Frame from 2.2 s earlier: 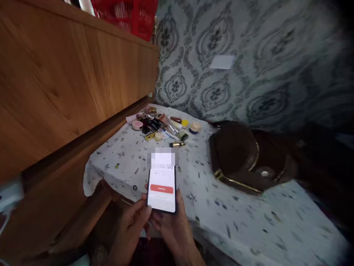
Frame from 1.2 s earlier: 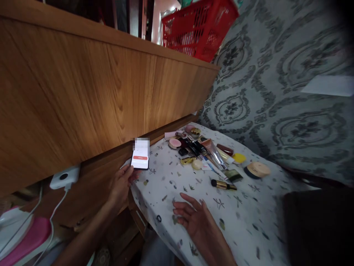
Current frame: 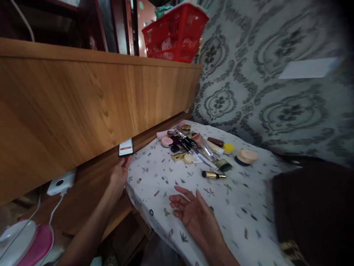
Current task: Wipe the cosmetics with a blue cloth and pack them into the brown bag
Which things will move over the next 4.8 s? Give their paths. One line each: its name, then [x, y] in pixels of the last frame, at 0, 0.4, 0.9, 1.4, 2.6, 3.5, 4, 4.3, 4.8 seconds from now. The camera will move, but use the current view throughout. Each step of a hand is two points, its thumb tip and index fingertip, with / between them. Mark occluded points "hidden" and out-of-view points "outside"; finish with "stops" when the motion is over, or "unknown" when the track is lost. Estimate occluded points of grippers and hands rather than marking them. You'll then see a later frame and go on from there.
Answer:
blue cloth: [189, 140] hidden hidden hidden [204, 146] [207, 161] [223, 173] [224, 175] [216, 170]
shiny rose-silver cosmetic tube: [202, 145] [202, 145] [202, 145] [202, 145] [202, 145] [202, 145] [202, 145] [202, 145] [214, 147]
left hand: [123, 158]/[122, 156] [158, 172]/[158, 170] [201, 198]/[210, 198] [200, 159]/[199, 158] [213, 134]/[208, 132] [209, 162]/[202, 155] [218, 179]/[221, 167] [211, 173]/[227, 173] [213, 172]/[214, 169]
right hand: [192, 188]/[175, 188] [204, 186]/[184, 186] [253, 236]/[233, 226] [235, 201]/[227, 198] [225, 183]/[221, 175] [227, 184]/[224, 175] [229, 183]/[226, 175] [232, 185]/[233, 176] [219, 161]/[212, 154]

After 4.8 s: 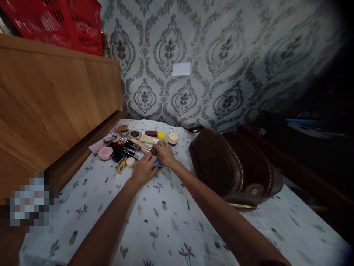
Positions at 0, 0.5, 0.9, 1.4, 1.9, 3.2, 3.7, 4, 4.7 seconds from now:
blue cloth: [157, 163] [161, 164] [158, 163] [156, 162] [150, 158] stops
shiny rose-silver cosmetic tube: [162, 143] [167, 140] [172, 137] [176, 150] [178, 153] stops
left hand: [156, 166]/[156, 163] [153, 165]/[156, 161] [153, 164]/[154, 160] [151, 164]/[152, 160] [142, 160]/[146, 157] [145, 161]/[148, 158] stops
right hand: [158, 152]/[152, 148] [156, 150]/[153, 147] [178, 134]/[180, 133] [179, 153]/[184, 149] [163, 151]/[161, 145] [154, 141]/[154, 140] [146, 133]/[149, 132] [148, 133]/[152, 135] [120, 132]/[123, 127]

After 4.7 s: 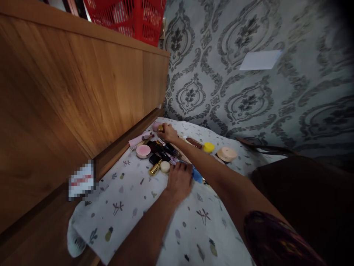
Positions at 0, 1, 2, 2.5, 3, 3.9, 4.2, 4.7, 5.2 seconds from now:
blue cloth: [197, 175] hidden [197, 175] [197, 175] [193, 174] [247, 234] [240, 217] [219, 201] [202, 203]
frosted glass jar with gold lid: [161, 129] [161, 129] [163, 128] hidden hidden hidden [231, 222] [222, 212] [224, 213]
left hand: [188, 176]/[190, 170] [191, 175]/[193, 168] [190, 176]/[190, 168] [193, 176]/[191, 169] [183, 176]/[191, 168] [242, 234]/[250, 215] [245, 225]/[241, 208] [232, 205]/[220, 197] [202, 178]/[205, 184]
right hand: [159, 133]/[162, 127] [142, 136]/[137, 136] [158, 131]/[163, 126] unknown

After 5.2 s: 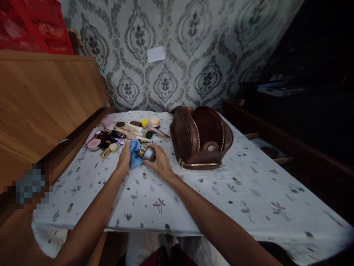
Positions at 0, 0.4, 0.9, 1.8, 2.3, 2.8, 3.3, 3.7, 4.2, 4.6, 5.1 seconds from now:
blue cloth: [135, 154] [137, 151] [143, 153] [138, 159] [141, 155] [141, 154] [138, 152] [140, 154] [136, 151] [144, 152] [140, 158]
frosted glass jar with gold lid: [148, 153] [151, 150] [152, 153] [148, 155] [148, 160] [150, 159] [148, 157] [150, 160] [144, 153] [151, 149] [150, 149]
left hand: [127, 138]/[136, 143] [137, 151]/[138, 138] [147, 151]/[151, 144] [139, 144]/[147, 149] [140, 148]/[145, 148] [142, 150]/[148, 146] [140, 147]/[144, 148] [143, 151]/[146, 148] [135, 145]/[139, 142] [154, 156]/[146, 142] [145, 154]/[147, 144]
right hand: [145, 159]/[148, 145] [146, 156]/[151, 143] [145, 159]/[147, 145] [143, 162]/[146, 146] [146, 152]/[147, 154] [152, 149]/[144, 161] [144, 154]/[148, 153] [150, 148]/[146, 160] [148, 149]/[144, 154] [152, 147]/[149, 147] [147, 153]/[149, 144]

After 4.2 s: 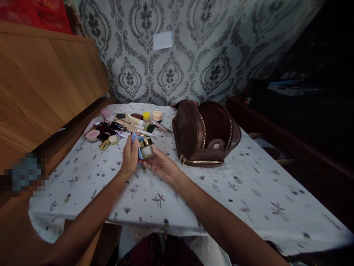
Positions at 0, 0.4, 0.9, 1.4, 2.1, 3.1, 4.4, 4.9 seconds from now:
blue cloth: [137, 146] [146, 146] [141, 153] [137, 156] [142, 153] [144, 147] [139, 154] [148, 143]
frosted glass jar with gold lid: [146, 148] [153, 144] [152, 143] [148, 148] [151, 143] [157, 148] [149, 153] [149, 147]
brown zippered bag: [206, 133] [206, 133] [206, 133] [206, 133] [206, 133] [206, 133] [201, 136] [198, 134]
left hand: [137, 139]/[141, 136] [156, 152]/[148, 136] [148, 149]/[149, 138] [143, 142]/[147, 139] [150, 152]/[148, 135] [149, 143]/[149, 139] [145, 139]/[149, 142] unknown
right hand: [150, 144]/[146, 149] [154, 141]/[152, 141] [149, 148]/[151, 138] [153, 145]/[152, 139] [150, 147]/[152, 137] [149, 149]/[151, 145] [191, 140]/[196, 136] [187, 136]/[188, 133]

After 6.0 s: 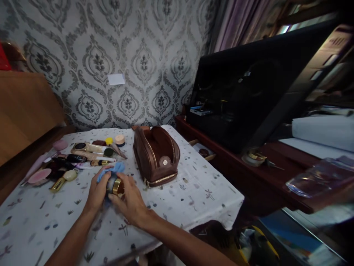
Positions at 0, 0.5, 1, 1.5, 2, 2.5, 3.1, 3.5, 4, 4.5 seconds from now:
blue cloth: [113, 172] [112, 176] [130, 157] [134, 151] [135, 152] [136, 153] [136, 153] [135, 153] [101, 183] [105, 179]
frosted glass jar with gold lid: [116, 185] [124, 173] [142, 140] [160, 136] [149, 139] [148, 139] [147, 140] [148, 140] hidden hidden
left hand: [110, 172]/[113, 169] [114, 159]/[116, 167] [134, 144]/[136, 142] [135, 153]/[142, 146] [137, 154]/[143, 145] [136, 154]/[143, 147] [137, 155]/[144, 147] [134, 153]/[139, 143] [101, 180]/[104, 179] [102, 184]/[107, 180]
right hand: [108, 201]/[114, 175] [119, 184]/[116, 167] [140, 149]/[145, 132] [158, 142]/[159, 130] [146, 141]/[149, 139] [146, 141]/[149, 139] [142, 145]/[151, 138] [145, 131]/[148, 129] [135, 198]/[136, 206] unknown

